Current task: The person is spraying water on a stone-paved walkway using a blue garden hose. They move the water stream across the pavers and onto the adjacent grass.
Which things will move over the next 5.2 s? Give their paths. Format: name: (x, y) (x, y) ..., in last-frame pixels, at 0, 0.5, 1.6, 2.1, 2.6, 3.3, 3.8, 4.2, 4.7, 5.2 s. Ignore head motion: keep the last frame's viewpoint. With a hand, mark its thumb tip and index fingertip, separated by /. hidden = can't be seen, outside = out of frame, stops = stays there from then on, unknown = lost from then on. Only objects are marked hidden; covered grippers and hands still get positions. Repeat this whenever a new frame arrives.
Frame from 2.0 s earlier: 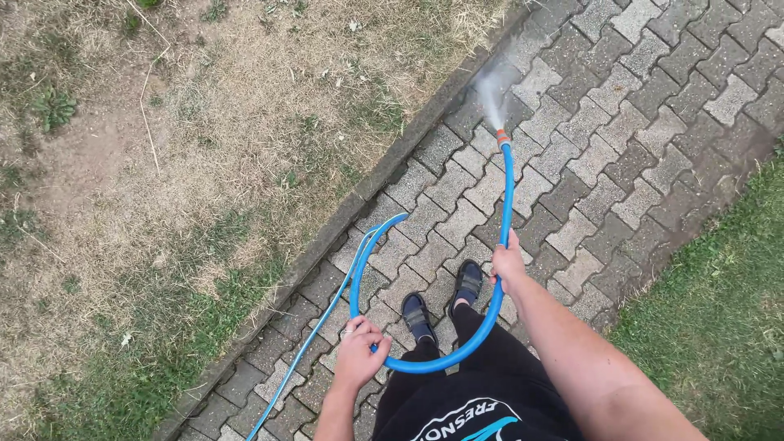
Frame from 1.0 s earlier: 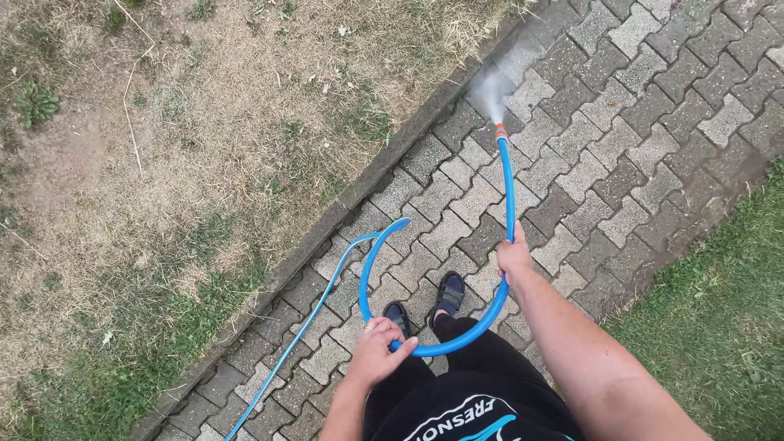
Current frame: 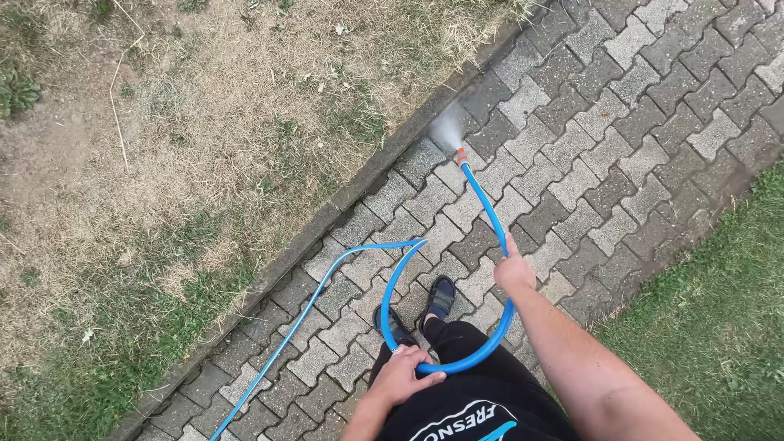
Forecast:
blue garden hose with orange nozzle: (486, 350) (456, 350) (448, 380) (446, 399) (444, 407) (443, 412) (442, 411) (452, 400) (495, 361) (532, 332)
left hand: (444, 378)/(430, 372) (423, 380)/(395, 387) (402, 403)/(386, 410) (398, 418)/(381, 422) (395, 424)/(379, 428) (393, 427)/(377, 429) (389, 423)/(374, 425) (402, 412)/(385, 412) (449, 373)/(431, 377) (488, 343)/(467, 348)
right hand: (504, 261)/(512, 233) (478, 258)/(484, 241) (485, 291)/(486, 287) (488, 311)/(491, 310) (493, 320)/(495, 316) (500, 332)/(503, 329) (502, 337)/(504, 339) (515, 327)/(515, 326) (553, 287)/(554, 288) (581, 259)/(582, 259)

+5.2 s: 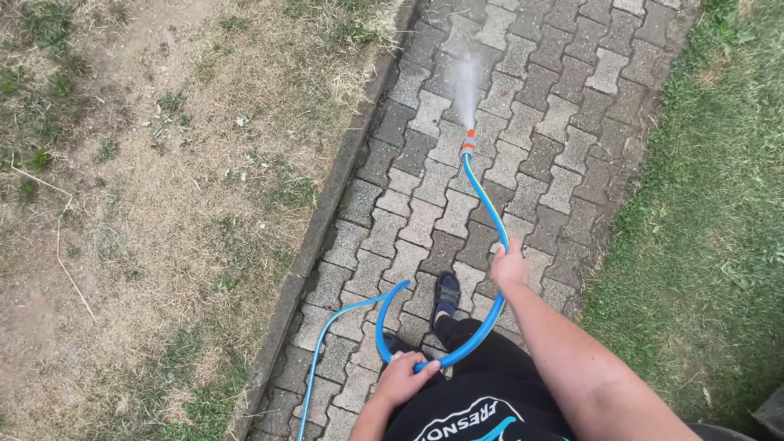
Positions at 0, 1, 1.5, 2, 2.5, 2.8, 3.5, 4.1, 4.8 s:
blue garden hose with orange nozzle: (481, 334) (459, 309) (435, 283) (416, 269) (414, 266) (414, 258) (439, 198) (467, 166) (474, 160)
left hand: (439, 364)/(425, 375) (418, 334)/(406, 349) (392, 304)/(383, 319) (372, 290)/(364, 305) (367, 287)/(354, 300) (371, 275)/(361, 288) (400, 212)/(390, 230) (427, 181)/(417, 203) (435, 175)/(423, 196)
right hand: (503, 246)/(506, 245) (477, 225)/(479, 221) (462, 199)/(465, 200) (442, 188)/(444, 186) (437, 192)/(443, 190) (441, 179)/(447, 175) (462, 124)/(466, 124) (485, 99)/(488, 97) (490, 95)/(494, 90)

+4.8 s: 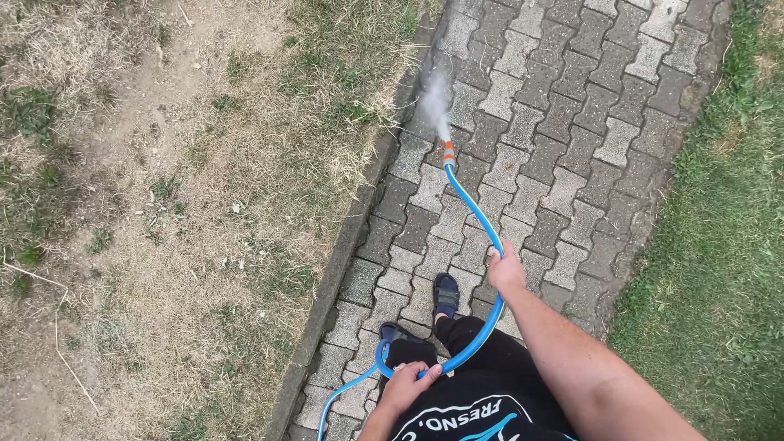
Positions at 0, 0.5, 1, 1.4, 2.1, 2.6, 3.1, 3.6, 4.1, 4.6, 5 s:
blue garden hose with orange nozzle: (480, 339) (477, 336) (482, 341) (481, 343) (484, 355) (475, 358) (470, 358) (472, 393) (451, 434) outside outside
left hand: (440, 367)/(428, 384) (439, 365)/(425, 383) (440, 368)/(423, 386) (439, 371)/(424, 389) (439, 379)/(426, 394) (437, 379)/(419, 385) (426, 370)/(416, 366) (426, 401)/(415, 396) outside/(394, 435) outside outside
right hand: (496, 253)/(500, 242) (496, 245)/(496, 241) (503, 254)/(507, 251) (504, 256)/(504, 254) (514, 272)/(517, 267) (520, 280)/(522, 270) (530, 291)/(526, 288) (536, 326)/(531, 326) (517, 368)/(526, 357) (504, 412)/(501, 406) (513, 433)/(510, 424)

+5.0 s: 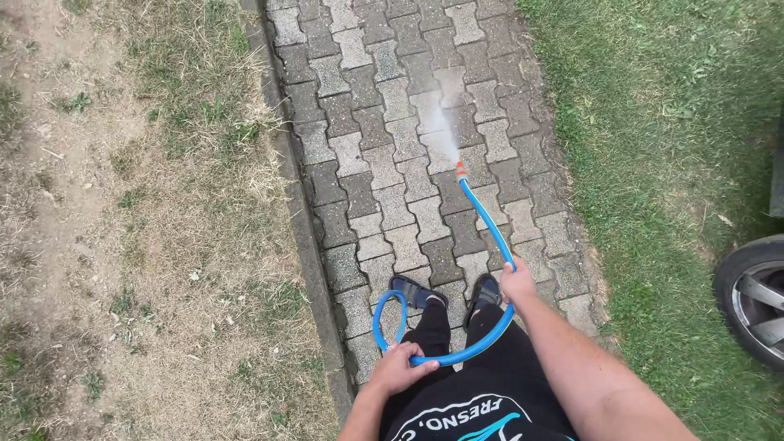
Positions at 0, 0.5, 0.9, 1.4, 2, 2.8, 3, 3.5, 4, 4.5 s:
blue garden hose with orange nozzle: (480, 345) (515, 359) (537, 363) (548, 363) (539, 358) (521, 353) (517, 349) (508, 350) (502, 349) (500, 346)
left hand: (436, 364)/(420, 364) (475, 376)/(457, 373) (497, 380)/(479, 379) (510, 381)/(492, 383) (506, 375)/(486, 377) (489, 372)/(472, 376) (485, 371)/(468, 376) (476, 371)/(460, 376) (471, 372)/(457, 378) (470, 369)/(455, 377)
right hand: (508, 265)/(503, 262) (541, 276)/(536, 267) (562, 278)/(557, 275) (570, 271)/(565, 264) (561, 260)/(553, 259) (533, 253)/(530, 248) (527, 248)/(525, 242) (517, 247)/(512, 241) (505, 244)/(505, 236) (508, 243)/(505, 240)

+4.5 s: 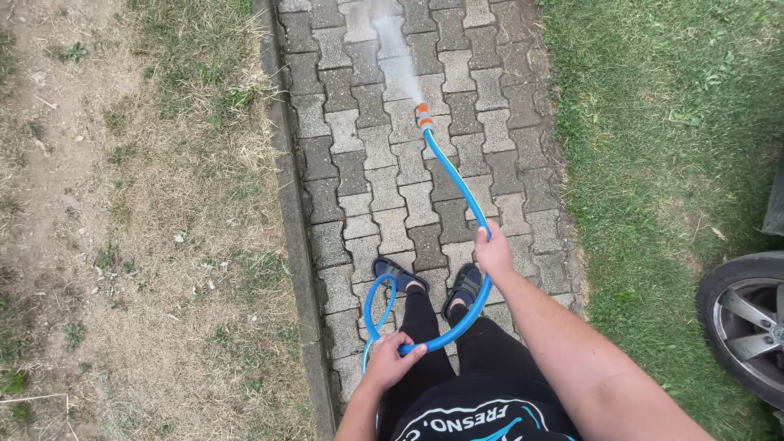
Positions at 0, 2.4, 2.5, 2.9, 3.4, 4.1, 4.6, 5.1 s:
blue garden hose with orange nozzle: (461, 328) (475, 239) (483, 188) outside (506, 137) (592, 229) (617, 230) (611, 212)
right hand: (482, 229)/(480, 226) (627, 186)/(609, 190) (604, 187)/(593, 187) (571, 175)/(565, 178) (594, 209)/(582, 218) (680, 200)/(666, 209) (701, 165)/(688, 173) (691, 117)/(677, 127)

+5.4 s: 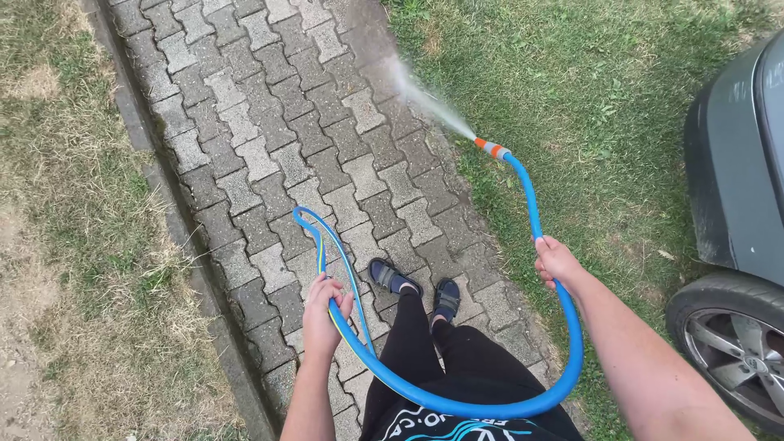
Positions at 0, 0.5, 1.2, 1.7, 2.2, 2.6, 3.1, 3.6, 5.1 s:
blue garden hose with orange nozzle: (472, 410) (449, 405) (430, 396) (429, 394) (429, 396) (429, 398) (427, 397) (423, 396) (382, 377)
left hand: (352, 294)/(339, 307) (324, 295)/(312, 307) (308, 297)/(297, 308) (309, 294)/(299, 307) (308, 298)/(298, 311) (308, 301)/(297, 312) (305, 302)/(294, 313) (299, 304)/(290, 317) (253, 314)/(245, 326)
right hand: (540, 239)/(534, 241) (512, 213)/(507, 214) (485, 187)/(478, 188) (480, 186)/(476, 193) (479, 214)/(484, 189) (482, 235)/(484, 213) (474, 236)/(477, 213) (459, 238)/(461, 216) (407, 220)/(410, 199)

